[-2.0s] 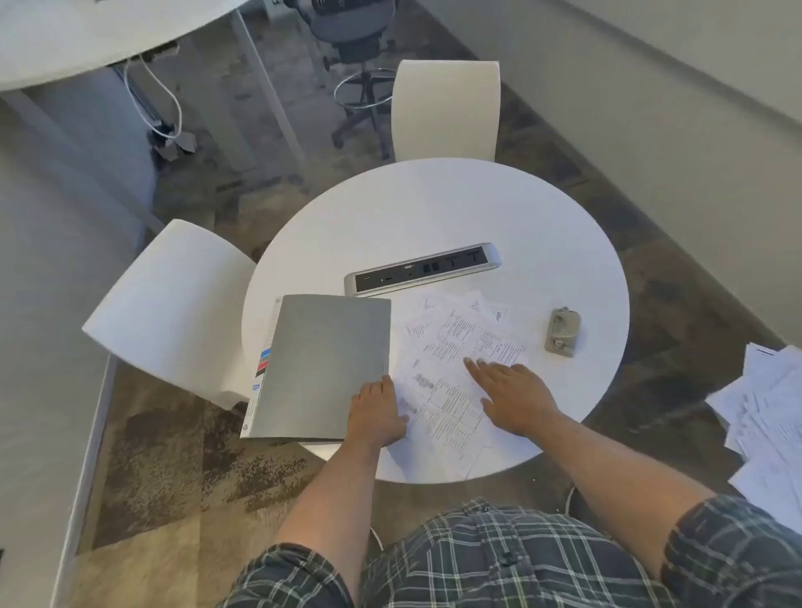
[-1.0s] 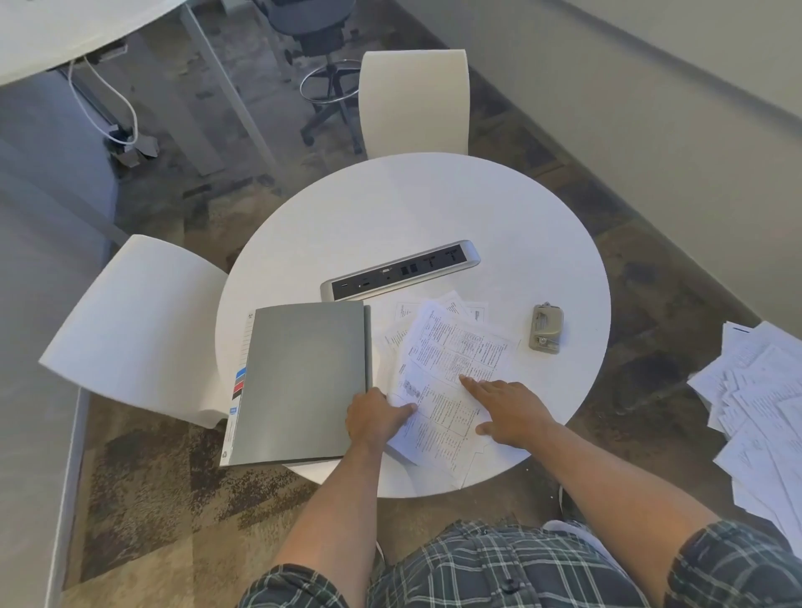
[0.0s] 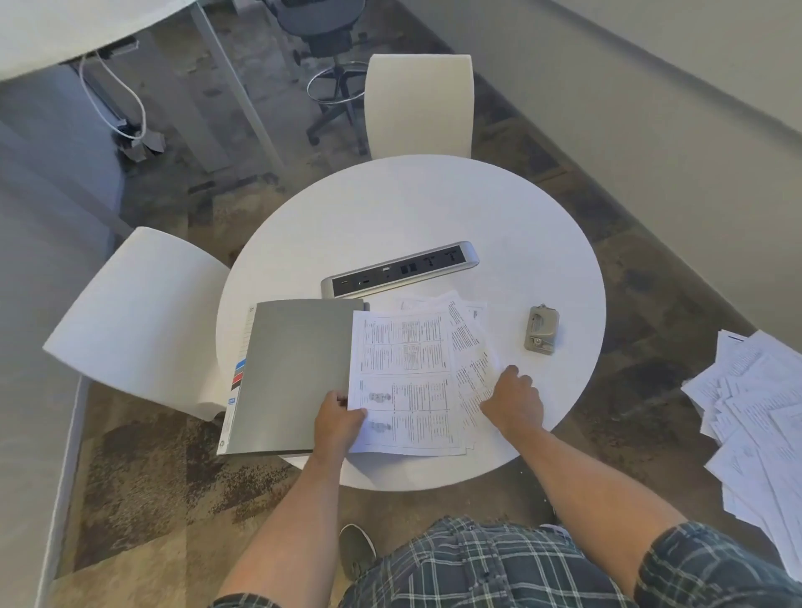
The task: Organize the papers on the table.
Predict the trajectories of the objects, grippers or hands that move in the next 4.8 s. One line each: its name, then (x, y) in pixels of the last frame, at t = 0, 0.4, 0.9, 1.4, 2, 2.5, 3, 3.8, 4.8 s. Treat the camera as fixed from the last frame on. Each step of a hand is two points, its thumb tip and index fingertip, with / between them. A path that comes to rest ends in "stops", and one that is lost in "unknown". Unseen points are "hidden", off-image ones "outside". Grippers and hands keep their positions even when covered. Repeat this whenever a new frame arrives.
stack of printed papers: (420, 380) (422, 378) (440, 352) (430, 354) (427, 374) (441, 374) (439, 367) (424, 345) (473, 395)
left hand: (362, 413)/(353, 406) (362, 414)/(359, 376) (359, 411)/(365, 385) (369, 396)/(377, 387) (402, 388)/(388, 382) (396, 386)/(388, 360) (404, 376)/(398, 363) (404, 380)/(392, 354) (403, 400)/(392, 398)
right hand: (484, 406)/(506, 383) (499, 375)/(504, 377) (523, 339)/(525, 353) (500, 370)/(515, 378) (470, 394)/(483, 405) (474, 380)/(473, 374) (473, 374)/(473, 346) (457, 364)/(458, 347) (518, 390)/(515, 378)

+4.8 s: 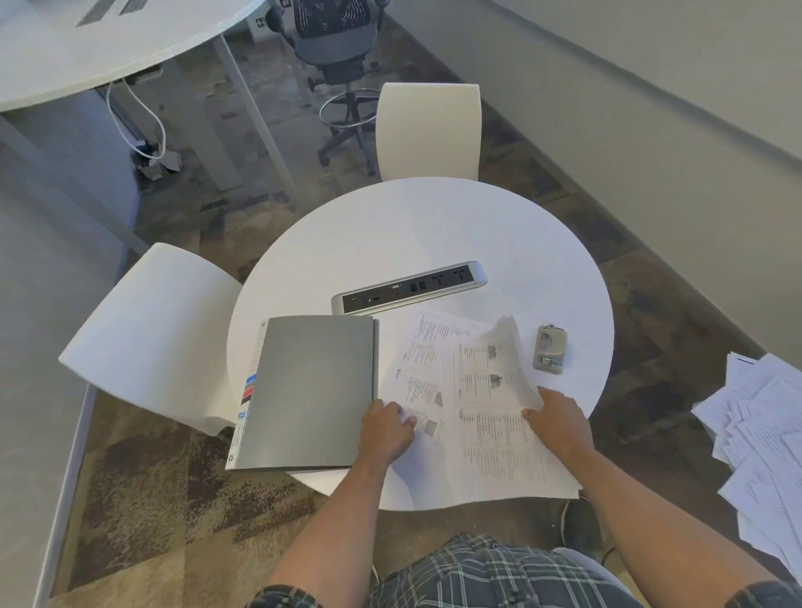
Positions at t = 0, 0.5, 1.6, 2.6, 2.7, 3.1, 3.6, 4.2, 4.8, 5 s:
stack of printed papers: (482, 414) (490, 411) (489, 405) (482, 388) (482, 388) (462, 395) (448, 346) (446, 355) (450, 394) (449, 402)
left hand: (413, 418)/(401, 416) (419, 414)/(396, 405) (409, 418)/(408, 420) (417, 430)/(432, 414) (417, 409)/(430, 410) (440, 381)/(431, 366) (423, 367)/(418, 342) (422, 396)/(416, 370) (403, 393)/(403, 397) (400, 406)/(402, 412)
right hand: (527, 410)/(525, 397) (536, 405)/(533, 403) (530, 409)/(531, 397) (516, 391)/(519, 378) (515, 391)/(520, 378) (487, 398)/(484, 372) (479, 369)/(477, 342) (476, 383)/(477, 364) (499, 379)/(491, 369) (493, 387)/(493, 376)

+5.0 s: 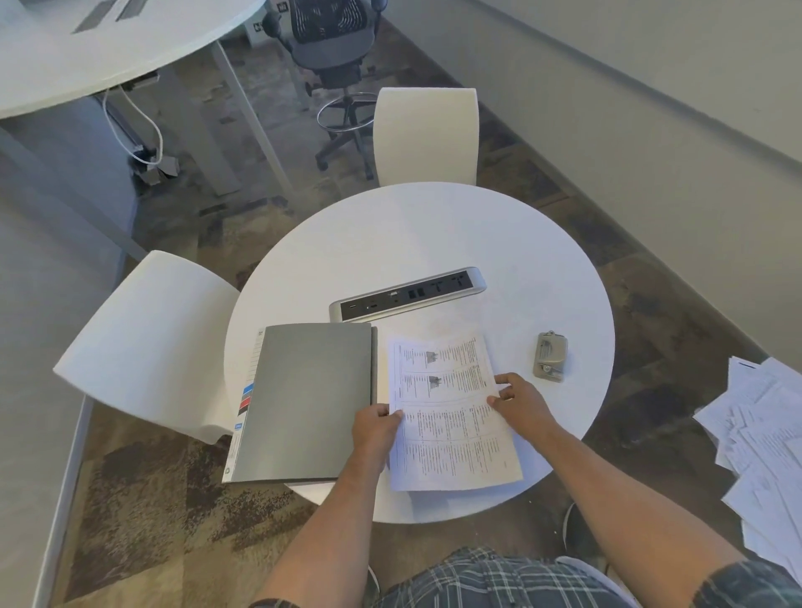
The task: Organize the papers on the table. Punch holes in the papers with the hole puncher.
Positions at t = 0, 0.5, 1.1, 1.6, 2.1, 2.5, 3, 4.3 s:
metal hole puncher: (550, 356) (548, 350) (527, 356) (511, 373) (504, 381) stops
right hand: (493, 396)/(492, 385) (560, 357)/(577, 355) (546, 367)/(538, 362) (525, 378)/(522, 367) (519, 390)/(510, 379) (514, 387)/(512, 377) (515, 387)/(512, 377) (513, 381)/(514, 384)

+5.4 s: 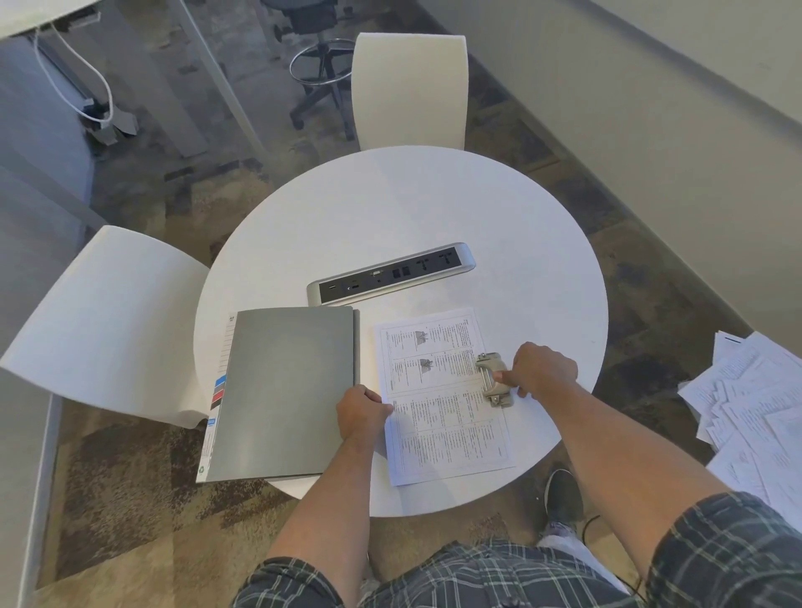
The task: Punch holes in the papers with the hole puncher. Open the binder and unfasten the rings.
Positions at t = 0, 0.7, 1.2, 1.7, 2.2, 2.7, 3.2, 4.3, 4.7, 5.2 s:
stack of printed papers: (440, 394) (440, 387) (438, 396) (440, 397) (444, 388) (479, 363) (491, 363) (483, 374) stops
metal hole puncher: (495, 379) (496, 380) (497, 381) (513, 375) (531, 351) (555, 331) stops
left hand: (390, 411)/(379, 406) (390, 412)/(380, 409) (389, 411)/(380, 406) (389, 410)/(380, 405) (392, 411)/(384, 404) (428, 385)/(418, 383) (428, 378)/(426, 382) (333, 472)/(342, 412) (337, 450)/(355, 412) (313, 448)/(329, 415)
right hand: (495, 376)/(520, 383) (509, 375)/(526, 373) (498, 374)/(515, 387) (522, 366)/(530, 376) (544, 342)/(548, 355) (570, 336)/(580, 326) (495, 379)/(487, 363) (364, 416)/(359, 403) (360, 395)/(366, 385) (366, 405)/(370, 406)

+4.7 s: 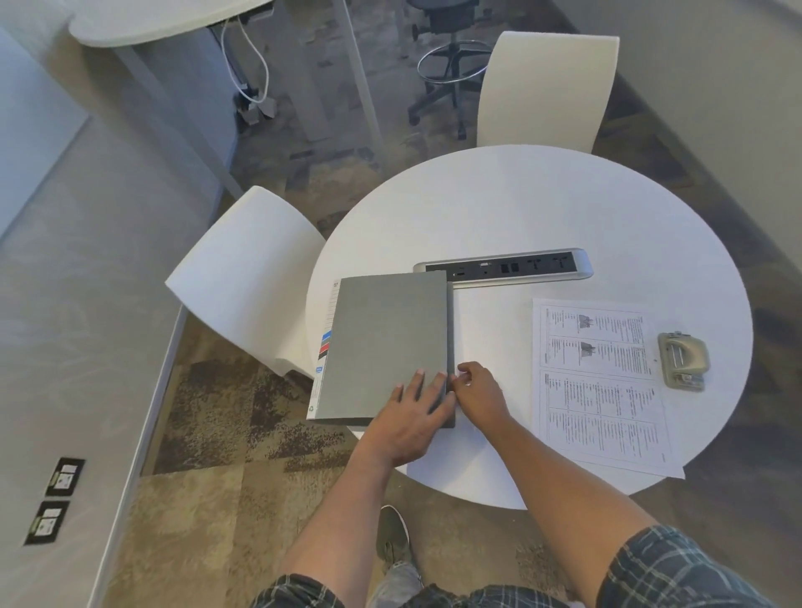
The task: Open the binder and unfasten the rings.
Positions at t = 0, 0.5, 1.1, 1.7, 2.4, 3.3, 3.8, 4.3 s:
gray ring binder: (386, 347) (387, 347) (394, 356) (426, 370) (440, 369) stops
left hand: (427, 420)/(450, 389) (408, 411)/(431, 384) (304, 378)/(296, 345) (344, 423)/(314, 389) (409, 415)/(412, 376) (443, 415)/(450, 374) (437, 410)/(450, 384) (442, 405)/(452, 389)
right hand: (454, 376)/(459, 368) (457, 387)/(463, 388) (521, 390)/(512, 378) (590, 417)/(586, 412) (591, 412)/(601, 406) (483, 390)/(459, 370) (478, 391)/(459, 380) (480, 389)/(460, 378)

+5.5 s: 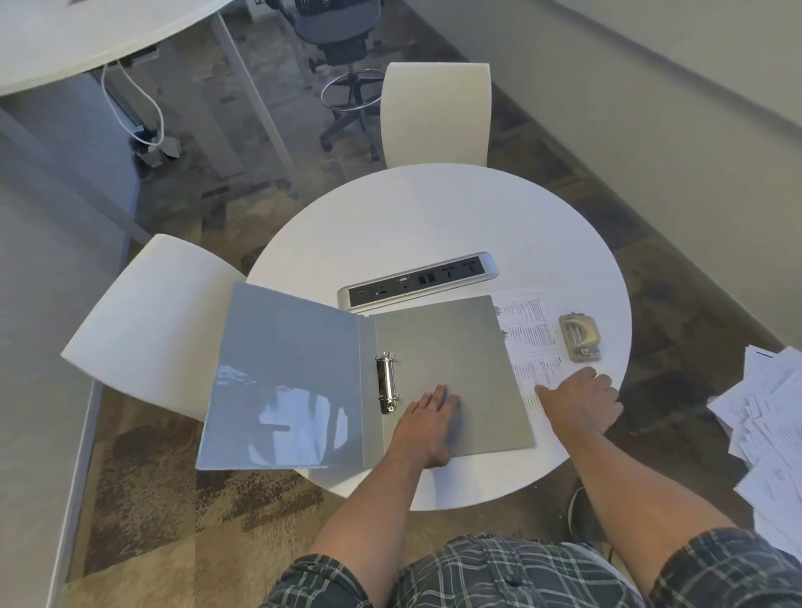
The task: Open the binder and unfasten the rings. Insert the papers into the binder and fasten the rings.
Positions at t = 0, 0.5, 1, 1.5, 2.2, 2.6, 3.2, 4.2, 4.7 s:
stack of printed papers: (533, 351) (534, 350) (533, 349) (537, 310) (447, 367) (414, 378) (422, 394) (433, 370) (438, 367)
left hand: (447, 448)/(451, 391) (446, 448)/(451, 393) (446, 449)/(450, 397) (461, 431)/(447, 395) (406, 342)/(386, 333) (390, 332)/(371, 292) (435, 346)/(439, 344) (389, 360)/(387, 363) (397, 362)/(396, 361)
right hand: (539, 384)/(583, 385) (537, 395)/(573, 388) (540, 368)/(549, 363) (557, 318)/(563, 316) (487, 354)/(489, 351) (438, 369)/(450, 345) (446, 358)/(439, 343) (478, 358)/(477, 359) (489, 362)/(492, 373)

